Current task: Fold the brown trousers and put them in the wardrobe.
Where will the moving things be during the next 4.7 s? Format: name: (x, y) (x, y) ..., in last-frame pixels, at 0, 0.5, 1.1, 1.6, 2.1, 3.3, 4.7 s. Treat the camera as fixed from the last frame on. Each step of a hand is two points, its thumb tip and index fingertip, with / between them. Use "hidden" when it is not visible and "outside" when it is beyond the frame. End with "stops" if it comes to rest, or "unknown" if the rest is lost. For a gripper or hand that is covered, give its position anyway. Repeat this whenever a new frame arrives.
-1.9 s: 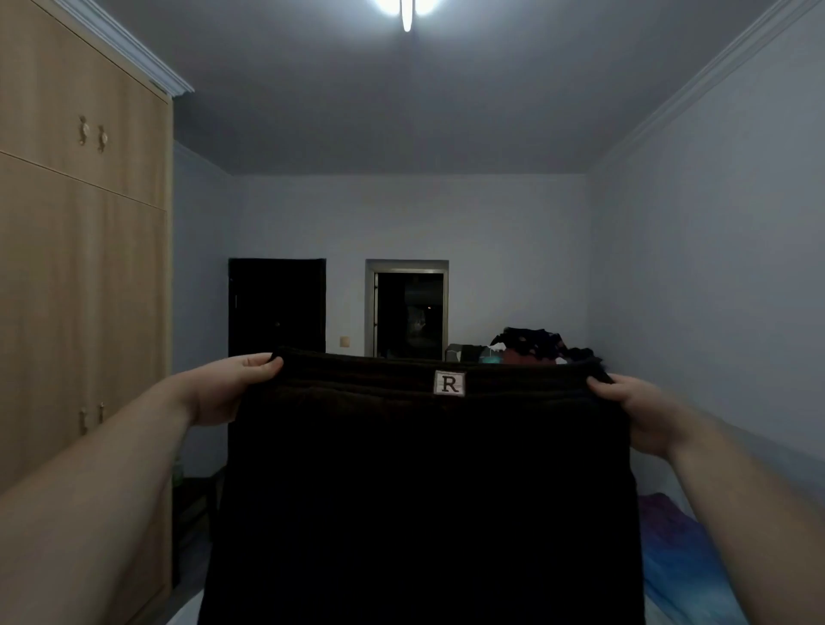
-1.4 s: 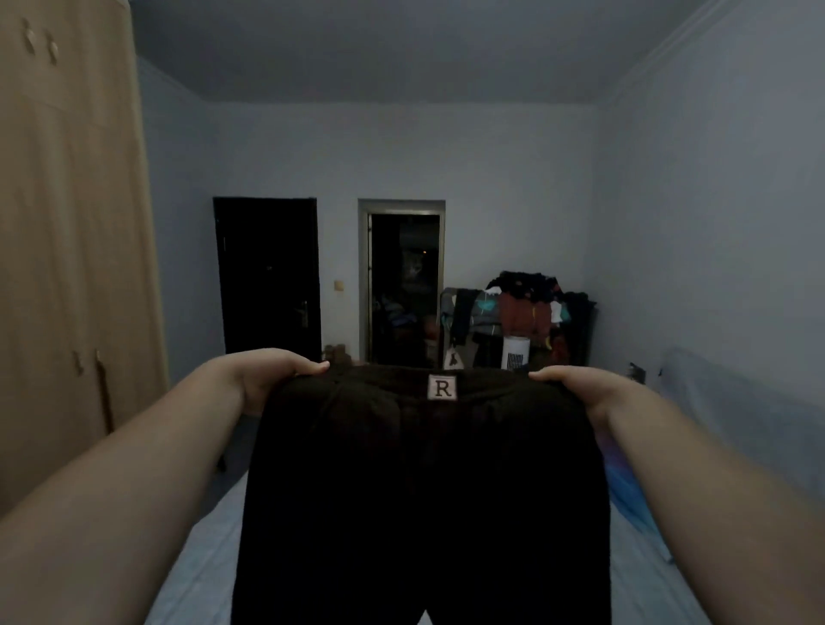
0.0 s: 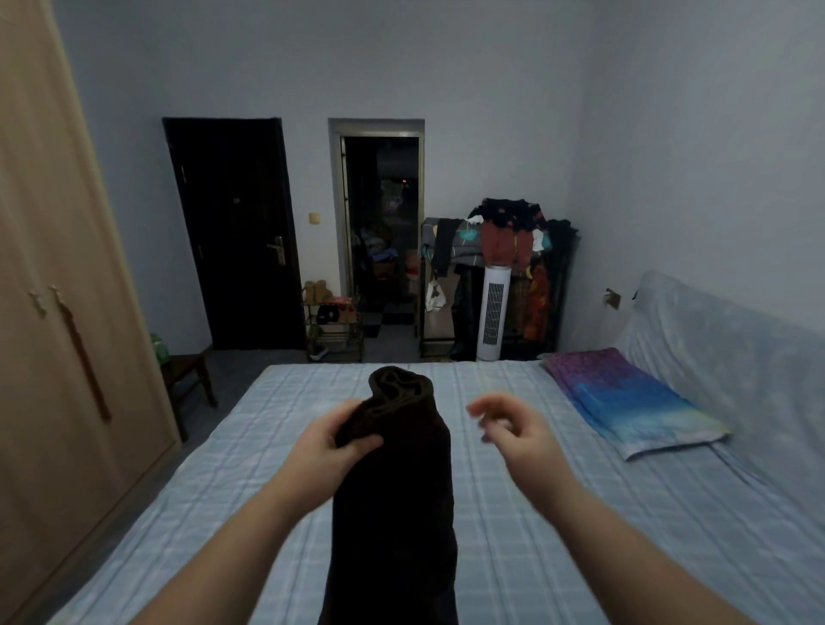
brown trousers: (394, 503) (369, 505) (375, 505) (398, 518) (373, 448) (325, 439) outside
left hand: (379, 438)/(385, 415) (359, 425)/(375, 405) (353, 413)/(368, 397) (370, 405)/(383, 389) (323, 286)/(327, 264) (271, 299)/(285, 290) outside
right hand: (485, 420)/(464, 408) (460, 427)/(410, 408) (440, 434)/(454, 429) (448, 456)/(448, 420) (413, 279)/(421, 273) (378, 301)/(380, 299) outside

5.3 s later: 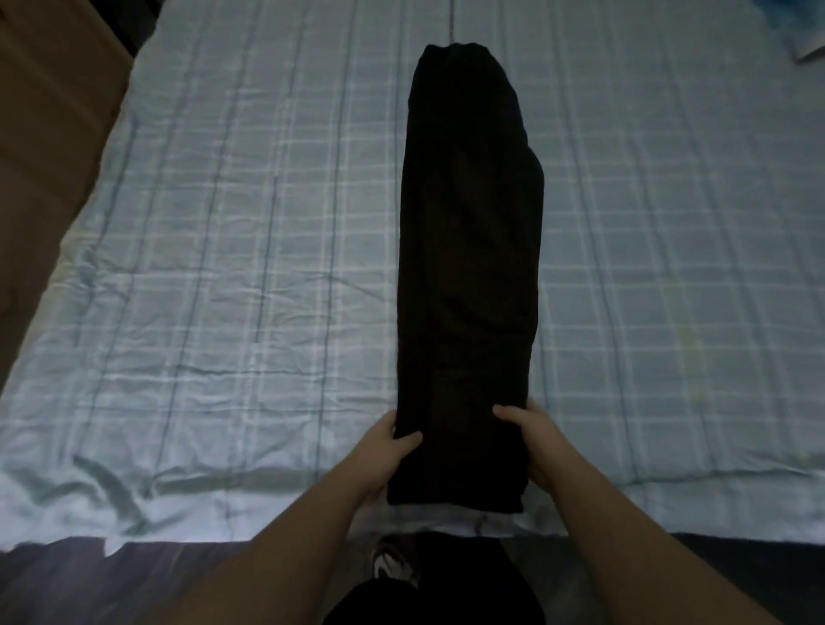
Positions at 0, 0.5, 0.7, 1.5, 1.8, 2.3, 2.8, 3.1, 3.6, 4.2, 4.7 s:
brown trousers: (467, 283) (468, 295) (469, 298) (459, 308) (455, 306) (454, 295) (453, 306) (444, 342) hidden hidden (452, 233)
left hand: (420, 435)/(420, 419) (426, 424)/(408, 423) (453, 436)/(450, 441) (385, 440)/(390, 432) (389, 488)/(386, 483) (411, 509)/(410, 493) (408, 518)/(390, 496) (360, 533)/(377, 523) unknown
right hand: (490, 410)/(493, 392) (490, 447)/(495, 439) (489, 447)/(485, 437) (489, 452)/(486, 426) (480, 500)/(484, 493) (479, 524)/(480, 494) (483, 525)/(503, 484) (496, 528)/(483, 531) unknown

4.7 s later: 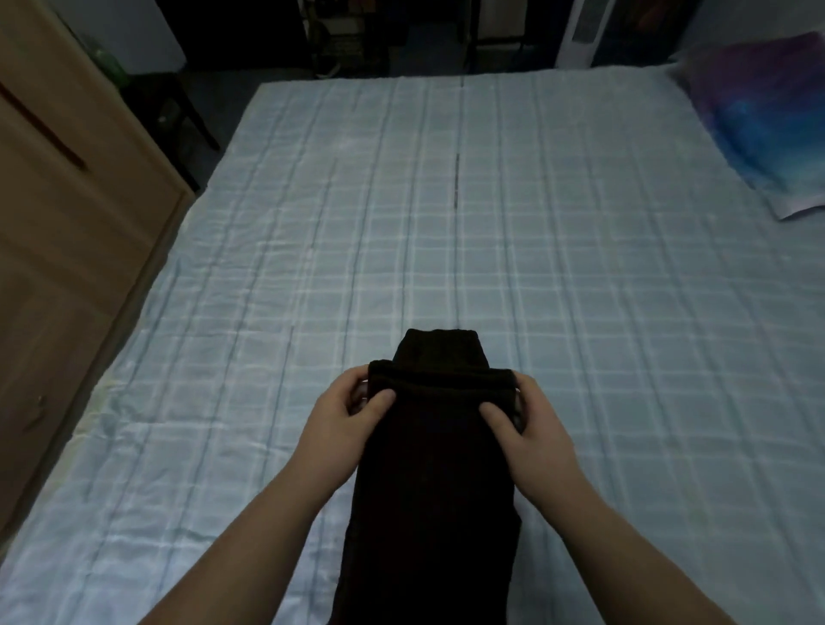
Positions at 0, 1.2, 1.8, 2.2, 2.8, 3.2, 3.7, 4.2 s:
brown trousers: (434, 490) (437, 433) (434, 466) (431, 459) (434, 461) (435, 458) (435, 541) outside
left hand: (391, 391)/(392, 368) (433, 365)/(426, 339) (419, 421)/(415, 386) (415, 550)/(405, 503) (418, 567)/(408, 515) (372, 599)/(405, 550) outside outside
right hand: (481, 402)/(486, 373) (440, 367)/(449, 344) (445, 413)/(456, 378) (430, 554)/(445, 510) (436, 570)/(446, 521) (461, 622)/(444, 563) outside outside

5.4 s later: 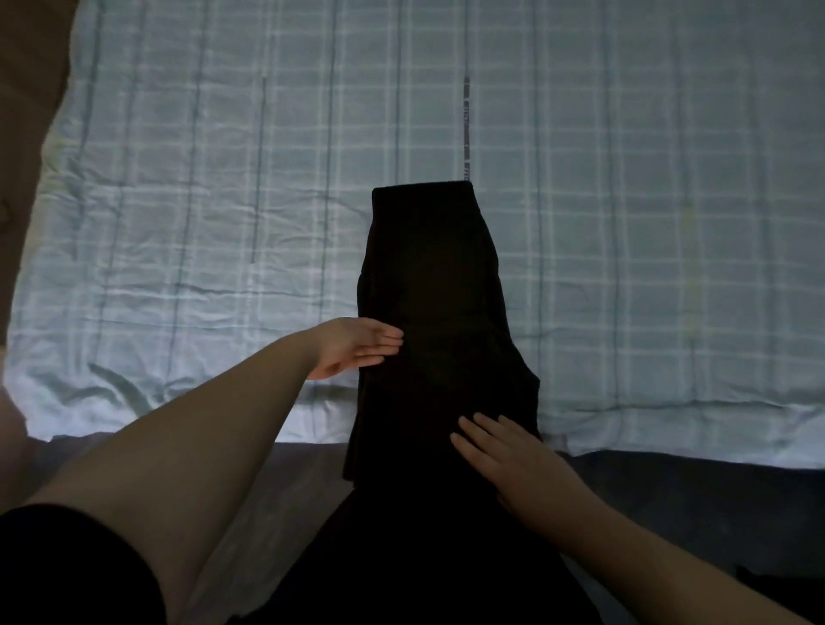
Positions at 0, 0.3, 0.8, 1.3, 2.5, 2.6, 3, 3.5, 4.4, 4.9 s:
brown trousers: (436, 341) (440, 352) (445, 345) (441, 343) (436, 217) (437, 216) (436, 223) (430, 236) (425, 240) (425, 246)
left hand: (379, 343)/(399, 337) (388, 352)/(407, 346) (440, 326)/(460, 336) (399, 301)/(426, 305) (368, 152)/(362, 133) (388, 162)/(382, 129) (416, 213)/(396, 171) (412, 223)/(395, 189) (388, 219)/(364, 182) (381, 229)/(360, 203)
right hand: (498, 509)/(463, 448) (509, 526)/(465, 461) (513, 500)/(466, 437) (506, 472)/(463, 418) (442, 216)/(450, 171) (443, 207)/(455, 165) (441, 200)/(452, 162) (434, 217)/(446, 187) (456, 210)/(472, 161) (460, 223)/(486, 189)

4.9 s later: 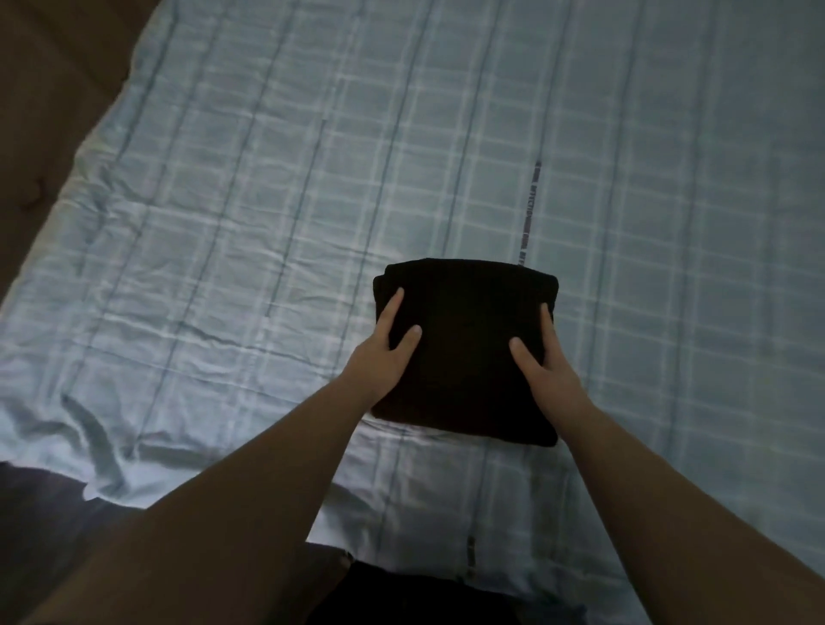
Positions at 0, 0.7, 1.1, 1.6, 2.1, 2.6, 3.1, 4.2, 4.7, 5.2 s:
brown trousers: (464, 350) (29, 329) hidden hidden hidden hidden hidden hidden hidden hidden
left hand: (418, 322)/(400, 285) outside unknown
right hand: (511, 335)/(546, 298) (115, 263)/(156, 58) unknown

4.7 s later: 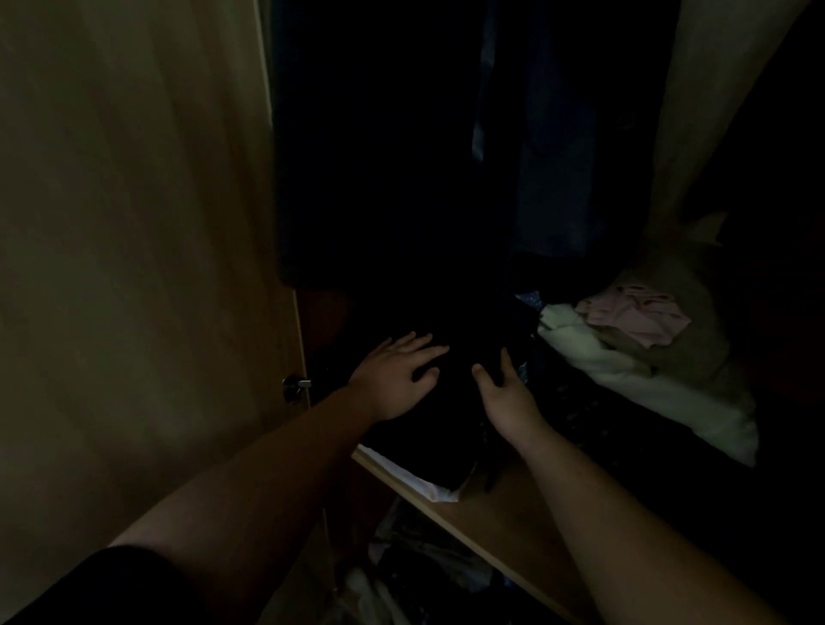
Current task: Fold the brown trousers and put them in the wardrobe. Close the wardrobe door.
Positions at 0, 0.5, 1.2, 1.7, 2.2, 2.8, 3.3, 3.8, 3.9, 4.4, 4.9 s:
brown trousers: (438, 387) (439, 383) (415, 373) stops
left hand: (437, 368)/(446, 342) (436, 362)/(448, 337) (431, 432)/(439, 373) outside/(491, 613) unknown
right hand: (477, 360)/(504, 344) (478, 359)/(506, 344) (513, 430)/(545, 406) outside unknown

